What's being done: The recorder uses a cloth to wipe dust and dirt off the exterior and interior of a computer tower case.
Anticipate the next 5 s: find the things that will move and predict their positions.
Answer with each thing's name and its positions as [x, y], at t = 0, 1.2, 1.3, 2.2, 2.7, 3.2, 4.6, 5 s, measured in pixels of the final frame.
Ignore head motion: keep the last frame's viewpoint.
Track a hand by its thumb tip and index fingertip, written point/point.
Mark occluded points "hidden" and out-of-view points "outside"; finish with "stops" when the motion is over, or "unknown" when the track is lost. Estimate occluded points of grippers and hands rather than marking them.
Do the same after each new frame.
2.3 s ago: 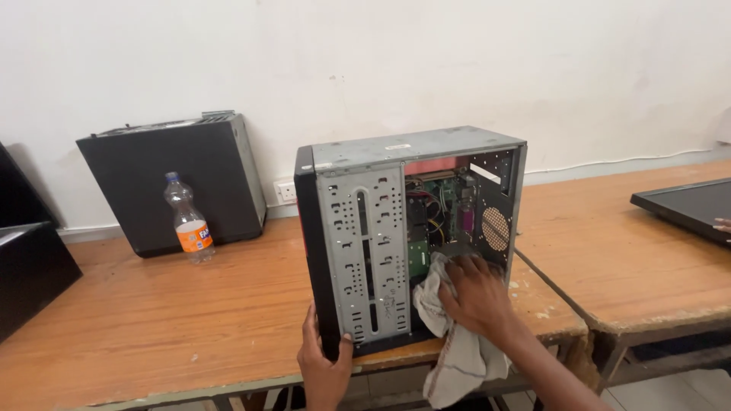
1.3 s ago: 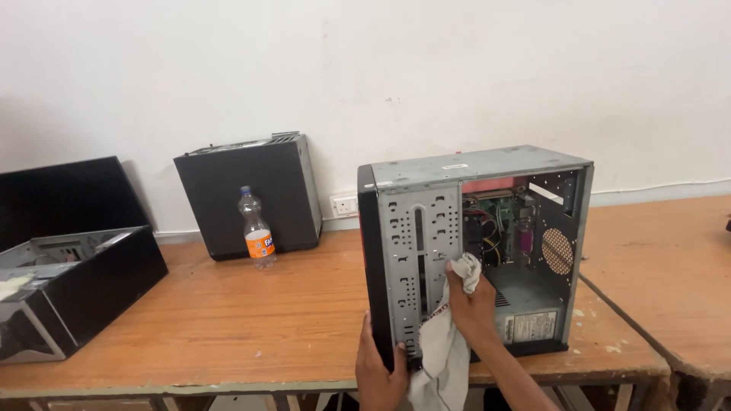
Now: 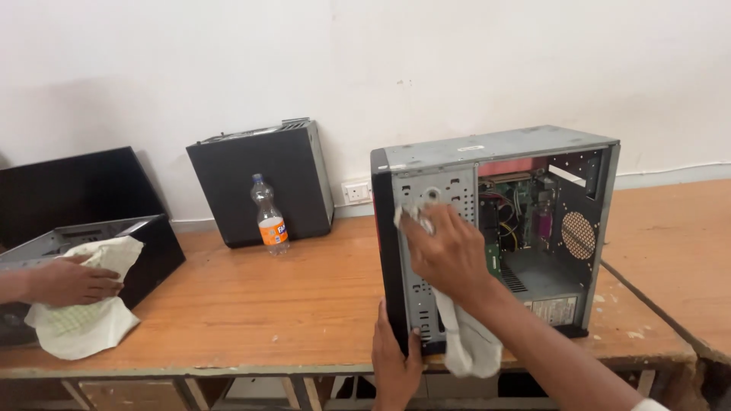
grey-white cleaning cloth: [461, 320] [467, 360] [476, 331] [475, 316] [434, 308] [486, 301] [432, 296] [434, 279]
open grey computer tower case with black and red front: [493, 242] [491, 247] [490, 245] [501, 248] [504, 249] [514, 249] [503, 247] [506, 245]
right hand: [414, 226]/[404, 218] [417, 298]/[410, 294] [413, 243]/[399, 241] [424, 232]/[413, 230] [439, 322]/[425, 315] [433, 205]/[436, 182] [435, 283]/[432, 261] [430, 300]/[441, 252]

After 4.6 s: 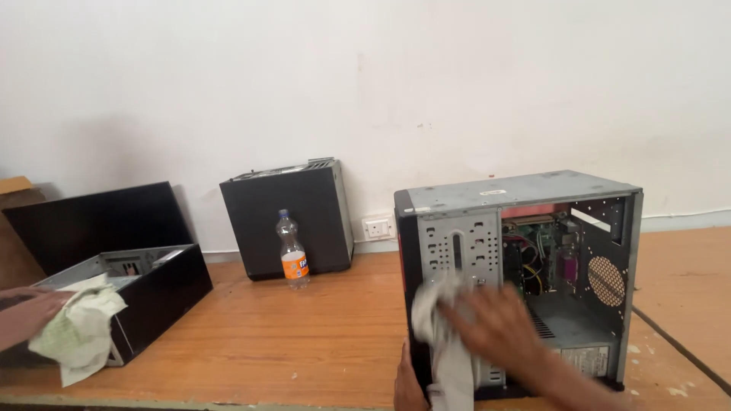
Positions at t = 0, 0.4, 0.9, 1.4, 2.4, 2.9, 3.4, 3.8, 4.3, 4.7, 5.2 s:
grey-white cleaning cloth: [443, 337] [445, 319] [451, 363] [440, 246] [425, 256] [443, 363] [425, 259] [448, 367] [451, 347] [488, 290] [470, 291]
left hand: [417, 365]/[402, 341] [431, 368]/[403, 333] [431, 378]/[402, 336] [431, 368]/[401, 337] [432, 375]/[400, 335] [442, 409]/[417, 376] [431, 374]/[400, 337] [427, 378]/[398, 343] [425, 377]/[396, 342] [424, 386]/[394, 345] [430, 235]/[378, 207]
right hand: [446, 323]/[443, 300] [441, 340]/[452, 292] outside/[453, 381] [444, 257]/[444, 233] [439, 263]/[440, 240] [457, 385]/[450, 372] [439, 261]/[443, 235] [464, 385]/[451, 370] [473, 368]/[464, 348] [498, 285]/[506, 264] [484, 256]/[485, 237]

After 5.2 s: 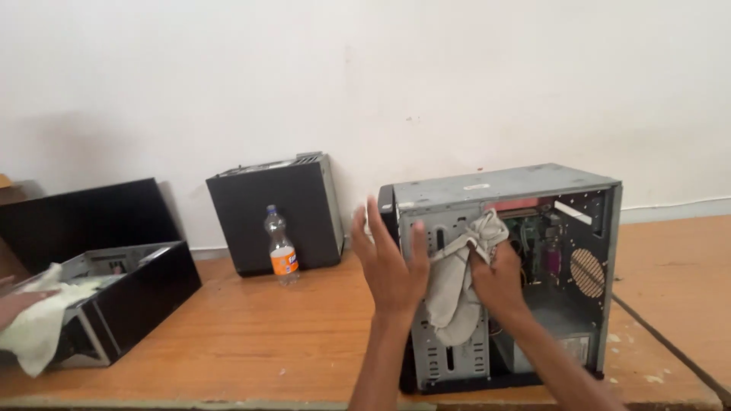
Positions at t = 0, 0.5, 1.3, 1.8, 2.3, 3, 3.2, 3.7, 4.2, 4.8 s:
grey-white cleaning cloth: [459, 277] [429, 294] [469, 345] [476, 331] [490, 343] [475, 352] [480, 345] [473, 270] [476, 326] [487, 333]
open grey computer tower case with black and red front: [508, 280] [498, 286] [493, 289] [497, 286] [495, 286] [493, 289] [490, 290] [485, 289] [485, 286] [485, 280]
left hand: [420, 224]/[371, 199] [411, 192]/[401, 198] [396, 194]/[396, 198] [398, 192]/[396, 196] [396, 192]/[395, 197] [395, 193]/[393, 196] [392, 193]/[390, 197] [390, 193]/[390, 199] [403, 196]/[390, 197] [436, 214]/[392, 200]
right hand: [473, 244]/[473, 227] [445, 266]/[459, 234] [501, 351]/[484, 314] [499, 335]/[479, 309] [515, 363]/[499, 322] [500, 365]/[483, 335] [485, 377]/[484, 342] [480, 313]/[474, 276] [485, 370]/[468, 345] [488, 362]/[489, 343]

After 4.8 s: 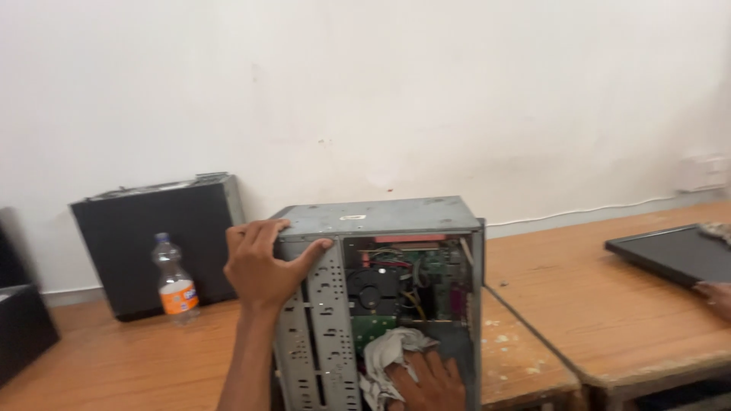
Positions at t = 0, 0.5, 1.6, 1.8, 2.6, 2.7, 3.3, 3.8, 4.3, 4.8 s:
grey-white cleaning cloth: [388, 356] [397, 353] [383, 346] [377, 321] [379, 318] [380, 348] [366, 274] [375, 351] [365, 306] [367, 333]
open grey computer tower case with black and red front: [379, 306] [374, 306] [374, 304] [373, 310] [368, 312] [367, 309] [369, 310] [364, 300] [353, 292] [357, 292]
left hand: [329, 242]/[285, 230] [334, 242]/[285, 234] [333, 240]/[282, 233] [333, 238]/[282, 233] [327, 240]/[277, 236] [328, 242]/[275, 235] [329, 242]/[278, 235] [322, 241]/[273, 235] [310, 253]/[271, 233] [309, 239]/[263, 234]
right hand: [390, 386]/[391, 366] [402, 379]/[406, 358] [388, 390]/[380, 364] [393, 356]/[375, 334] [382, 363]/[368, 341] [390, 384]/[377, 369] [355, 312]/[351, 283] [389, 379]/[379, 360] [373, 337]/[365, 308] [375, 356]/[370, 338]

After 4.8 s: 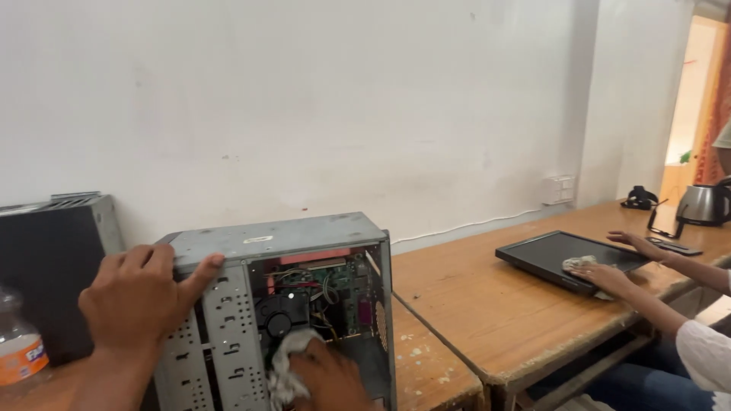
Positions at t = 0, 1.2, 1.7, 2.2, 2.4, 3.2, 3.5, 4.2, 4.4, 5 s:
grey-white cleaning cloth: [289, 361] [290, 317] [299, 368] [294, 315] [301, 364] [386, 229] [383, 237] [307, 309] [384, 360] [342, 290]
open grey computer tower case with black and red front: [276, 316] [292, 333] [294, 341] [294, 338] [294, 339] [293, 342] [292, 337] [285, 326] [289, 336] [288, 332]
left hand: [220, 261]/[160, 259] [227, 256]/[172, 265] [229, 256]/[173, 265] [230, 254]/[175, 264] [230, 254]/[175, 265] [225, 258]/[172, 263] [227, 263]/[180, 255] [228, 201]/[204, 215] [237, 192]/[189, 212] [251, 227]/[190, 219]
right hand: [298, 386]/[292, 366] [299, 338]/[297, 305] [313, 405]/[299, 377] [287, 364]/[282, 330] outside/[293, 391] [384, 214]/[381, 225] [385, 223]/[380, 224] [322, 308]/[343, 283] [389, 344]/[384, 333] [353, 270]/[369, 243]

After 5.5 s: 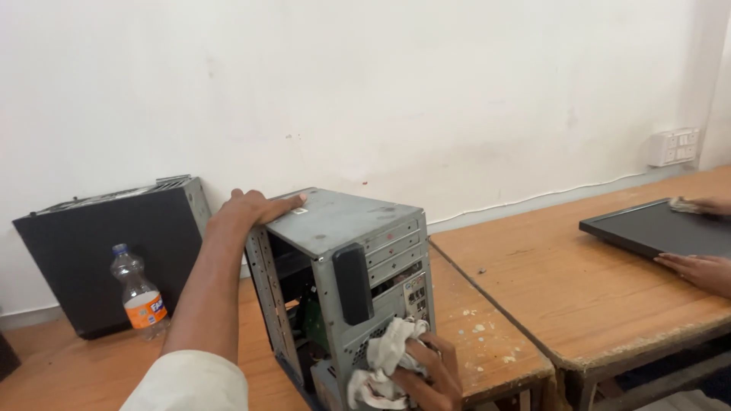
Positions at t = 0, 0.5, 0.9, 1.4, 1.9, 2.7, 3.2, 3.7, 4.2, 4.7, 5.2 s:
grey-white cleaning cloth: [388, 363] [437, 249] [397, 349] [458, 266] [408, 309] [390, 308] [456, 299] [453, 332] [421, 354] [406, 326] [334, 355]
open grey computer tower case with black and red front: [343, 299] [340, 308] [340, 310] [345, 310] [350, 305] [345, 300] [346, 291] [353, 293] [347, 291] [352, 286] [341, 293]
left hand: [302, 201]/[260, 207] [302, 203]/[259, 210] [301, 205]/[257, 206] [301, 203]/[253, 203] [301, 199]/[254, 200] [304, 199]/[254, 198] [295, 198]/[255, 200] [296, 194]/[253, 185] [301, 193]/[292, 189] [379, 182]/[346, 181] [368, 199]/[333, 197]
right hand: [385, 378]/[390, 364] [430, 243]/[462, 218] [394, 364]/[398, 344] [483, 265]/[457, 263] [402, 309]/[416, 291] [374, 316]/[399, 278] [450, 295]/[462, 282] [411, 381]/[423, 368] [429, 373]/[441, 361] [350, 305]/[372, 279] [338, 353]/[342, 347]

